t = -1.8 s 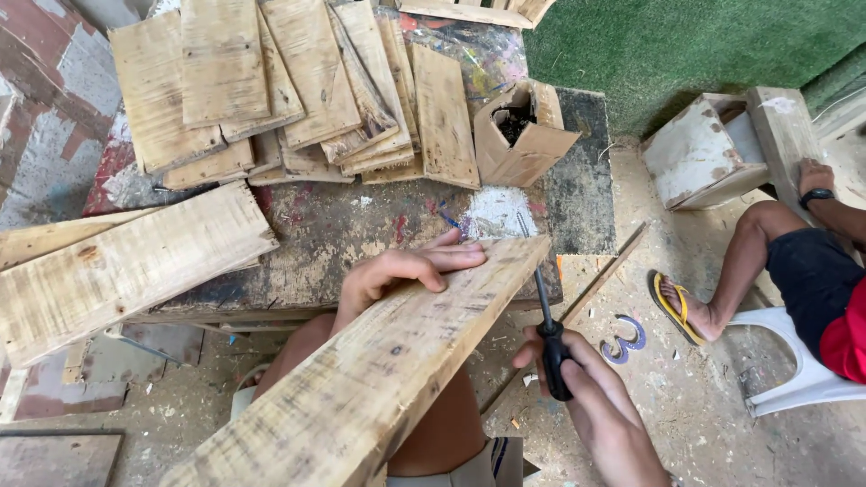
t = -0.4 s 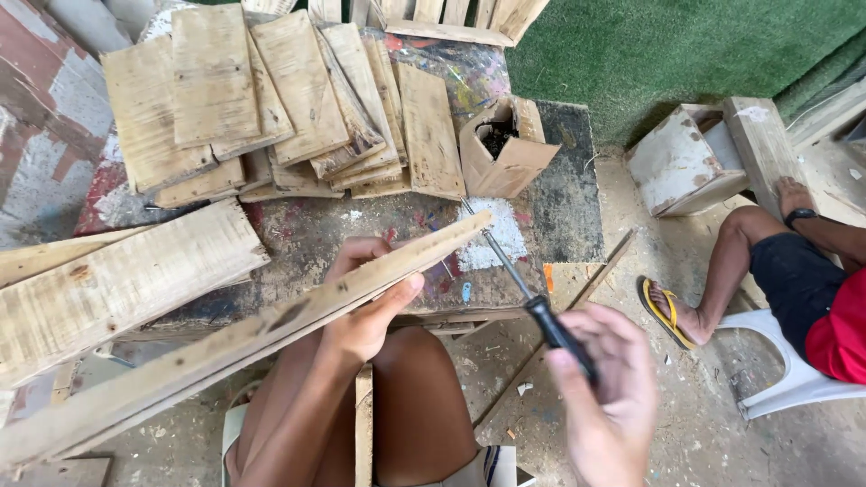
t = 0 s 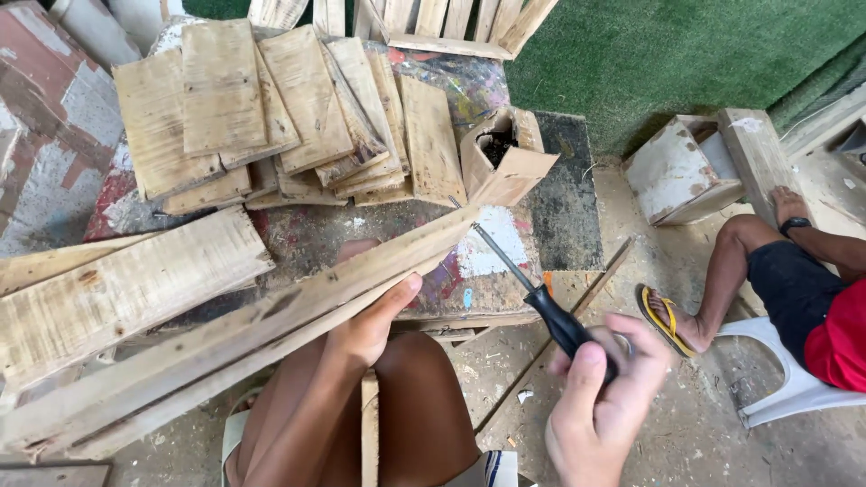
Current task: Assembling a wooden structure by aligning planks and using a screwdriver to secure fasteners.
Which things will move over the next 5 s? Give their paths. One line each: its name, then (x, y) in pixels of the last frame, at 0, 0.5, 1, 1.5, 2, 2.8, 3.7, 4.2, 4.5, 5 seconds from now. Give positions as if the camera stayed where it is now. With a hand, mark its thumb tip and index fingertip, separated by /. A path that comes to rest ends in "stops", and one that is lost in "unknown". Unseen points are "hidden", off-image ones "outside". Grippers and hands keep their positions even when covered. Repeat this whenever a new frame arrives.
long wooden plank with screws: (250, 338) (262, 339) (256, 340) (263, 346) (262, 337) (268, 352) (276, 365) (300, 247) (406, 243) (437, 272)
black-handled screwdriver: (541, 298) (554, 295) (559, 300) (557, 304) (556, 312) (546, 314) (568, 308) (553, 338) (541, 322) (545, 362)
left hand: (412, 282)/(385, 253) (418, 282)/(395, 259) (418, 285)/(395, 264) (423, 286)/(398, 270) (421, 287)/(396, 266) (425, 284)/(400, 270) (430, 294)/(406, 280) (424, 300)/(427, 258) (421, 294)/(437, 264) (424, 308)/(465, 309)
right hand: (595, 346)/(609, 326) (579, 346)/(641, 339) (613, 341)/(682, 351) (583, 334)/(648, 336) (559, 348)/(600, 342) (588, 342)/(561, 361) (575, 339)/(650, 348) (521, 359)/(519, 354) (501, 321)/(512, 306) (497, 342)/(508, 349)

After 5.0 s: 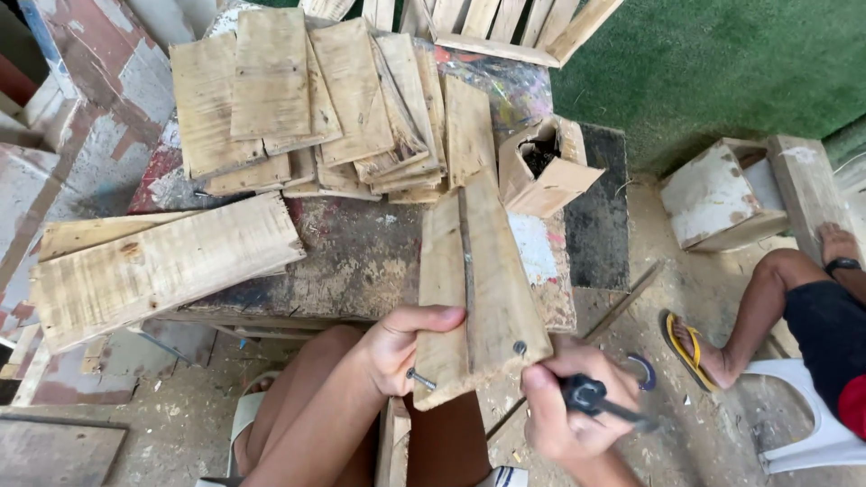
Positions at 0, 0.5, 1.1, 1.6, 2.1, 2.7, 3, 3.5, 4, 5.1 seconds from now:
black-handled screwdriver: (586, 395) (560, 401) (556, 369) (551, 317) (535, 376) (535, 363) (535, 354) (600, 348) (542, 381) (567, 365)
left hand: (458, 320)/(499, 325) (453, 317)/(490, 320) (456, 310)/(490, 303) (454, 311)/(490, 319) (462, 312)/(491, 310) (456, 303)/(496, 299) (454, 303)/(491, 299) (457, 323)/(497, 328) (455, 314)/(491, 311) (458, 316)/(491, 315)
right hand: (537, 366)/(546, 374) (532, 369)/(536, 370) (538, 342)/(533, 343) (529, 336)/(520, 364) (531, 357)/(534, 351) (536, 326)/(539, 321) (533, 323)/(541, 325) (552, 359)/(553, 377) (534, 346)/(537, 346) (541, 343)/(536, 358)

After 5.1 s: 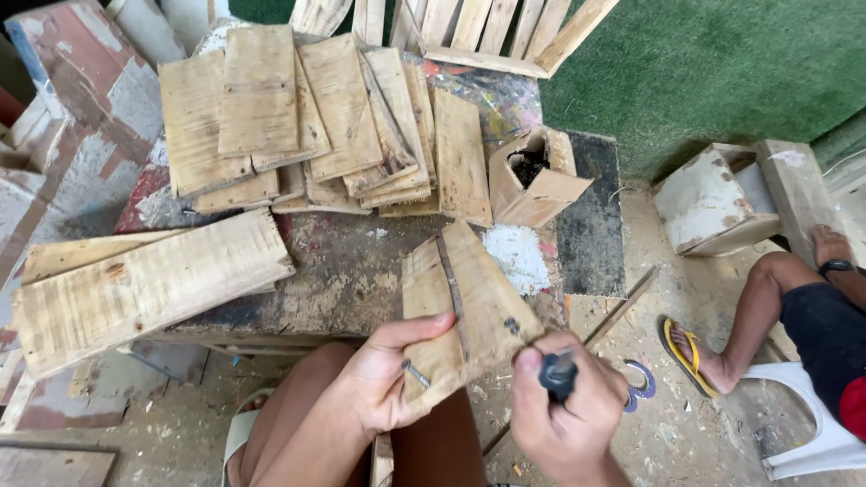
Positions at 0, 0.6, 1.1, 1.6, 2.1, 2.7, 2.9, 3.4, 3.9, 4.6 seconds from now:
long wooden plank with screws: (460, 308) (450, 306) (481, 326) (443, 295) (438, 297) (443, 302) (446, 301) (450, 311) (447, 305) (249, 321)
black-handled screwdriver: (559, 372) (524, 404) (607, 419) (530, 373) (518, 330) (549, 356) (563, 325) (518, 384) (540, 320) (567, 374)
left hand: (450, 324)/(483, 322) (439, 330)/(470, 322) (464, 350)/(497, 344) (441, 319)/(460, 306) (430, 324)/(461, 319) (436, 316)/(460, 313) (438, 322)/(469, 318) (438, 320)/(464, 320) (430, 326)/(468, 327) (418, 321)/(392, 275)
right hand: (532, 350)/(527, 366) (514, 363)/(514, 359) (552, 397)/(539, 417) (514, 347)/(517, 338) (504, 348)/(507, 381) (513, 338)/(507, 356) (520, 343)/(516, 365) (509, 347)/(512, 344) (527, 352)/(514, 371) (567, 391)/(582, 359)

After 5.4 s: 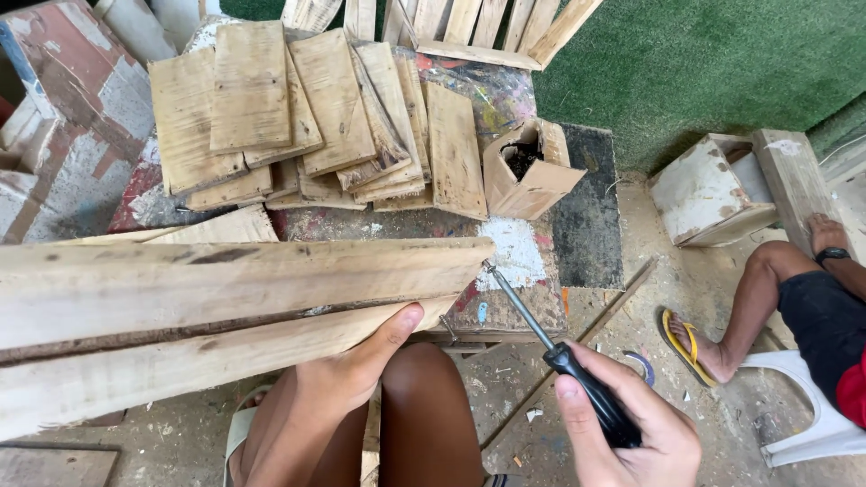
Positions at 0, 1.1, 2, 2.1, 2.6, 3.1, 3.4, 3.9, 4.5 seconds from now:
long wooden plank with screws: (244, 314) (410, 396) (438, 408) (439, 403) (438, 404) (445, 406) (444, 401) (429, 399) (406, 393)
black-handled screwdriver: (560, 357) (600, 377) (613, 389) (598, 387) (604, 382) (605, 391) (614, 384) (619, 377) (609, 361)
left hand: (413, 310)/(394, 270) (420, 420)/(468, 332) (457, 387)/(477, 335) (455, 388)/(477, 335) (448, 394)/(472, 336) (458, 409)/(479, 343) (451, 396)/(474, 338) (433, 409)/(463, 332) (408, 393)/(439, 328)
right hand: (560, 374)/(571, 348) (641, 429)/(642, 399) (649, 433)/(699, 411) (668, 422)/(648, 384) (663, 403)/(658, 382) (642, 412)/(650, 382) (690, 425)/(665, 389) (727, 428)/(671, 381) (648, 419)/(737, 408)

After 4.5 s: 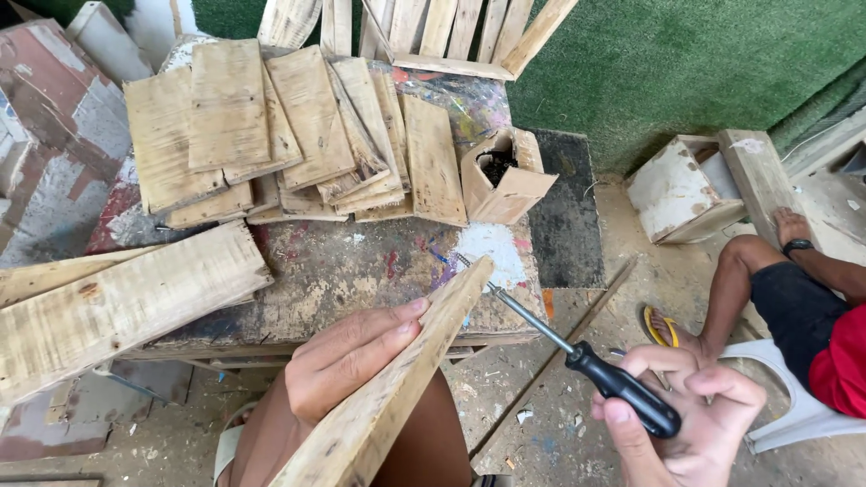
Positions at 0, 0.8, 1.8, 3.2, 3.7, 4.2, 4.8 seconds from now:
long wooden plank with screws: (386, 395) (385, 391) (370, 387) (394, 392) (398, 395) (407, 400) (416, 403)
black-handled screwdriver: (580, 356) (585, 350) (566, 337) (563, 355) (578, 347) (574, 359) (572, 378)
left hand: (387, 395)/(416, 332) (383, 399)/(412, 329) (374, 388)/(400, 321) (383, 421)/(413, 339) (378, 430)/(417, 347) (386, 426)/(419, 356) (384, 431)/(426, 358)
right hand: (618, 409)/(696, 393) (677, 385)/(651, 355) (623, 378)/(633, 339) (613, 364)/(581, 346) (624, 383)/(639, 335) (607, 399)/(622, 338) (589, 420)/(607, 353)

